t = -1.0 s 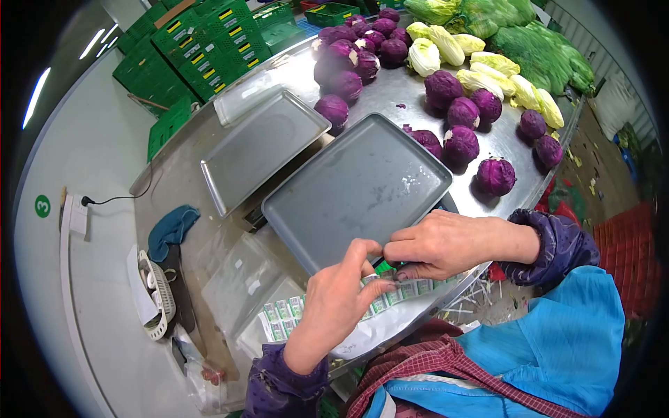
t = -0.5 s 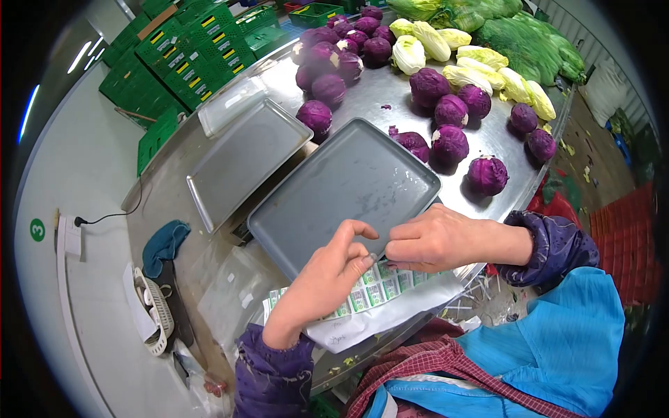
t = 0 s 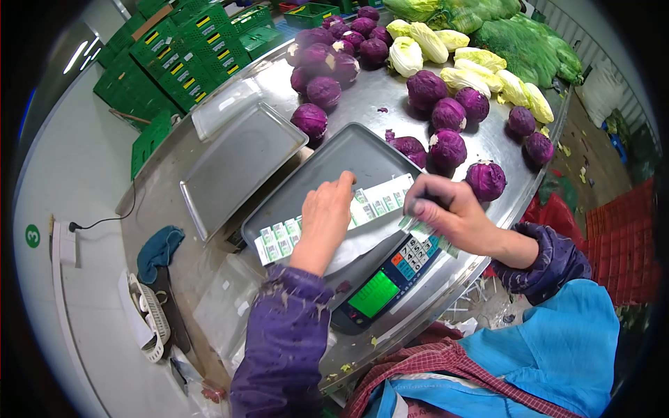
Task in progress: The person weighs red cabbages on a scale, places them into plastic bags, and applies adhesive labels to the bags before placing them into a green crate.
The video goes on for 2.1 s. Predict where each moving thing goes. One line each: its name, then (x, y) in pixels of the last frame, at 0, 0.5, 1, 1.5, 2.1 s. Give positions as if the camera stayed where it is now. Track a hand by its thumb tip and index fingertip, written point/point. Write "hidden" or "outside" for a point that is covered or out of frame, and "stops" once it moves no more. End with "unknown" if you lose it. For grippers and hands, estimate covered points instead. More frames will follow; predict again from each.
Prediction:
large white sheet of green labels: (345, 214) (335, 235) stops
small strip of green labels: (429, 234) (342, 343) (305, 343) (275, 342) (286, 329)
clear plastic bag: (238, 324) (238, 324) (253, 373) (259, 370) (252, 374)
left hand: (351, 197)/(349, 182) (227, 320)/(221, 313) (281, 383)/(271, 377) (229, 362)/(234, 363) (274, 373)/(272, 372)
right hand: (411, 213)/(409, 213) (329, 334)/(333, 334) (271, 333)/(274, 326) (252, 333)/(258, 327) (260, 323)/(265, 317)

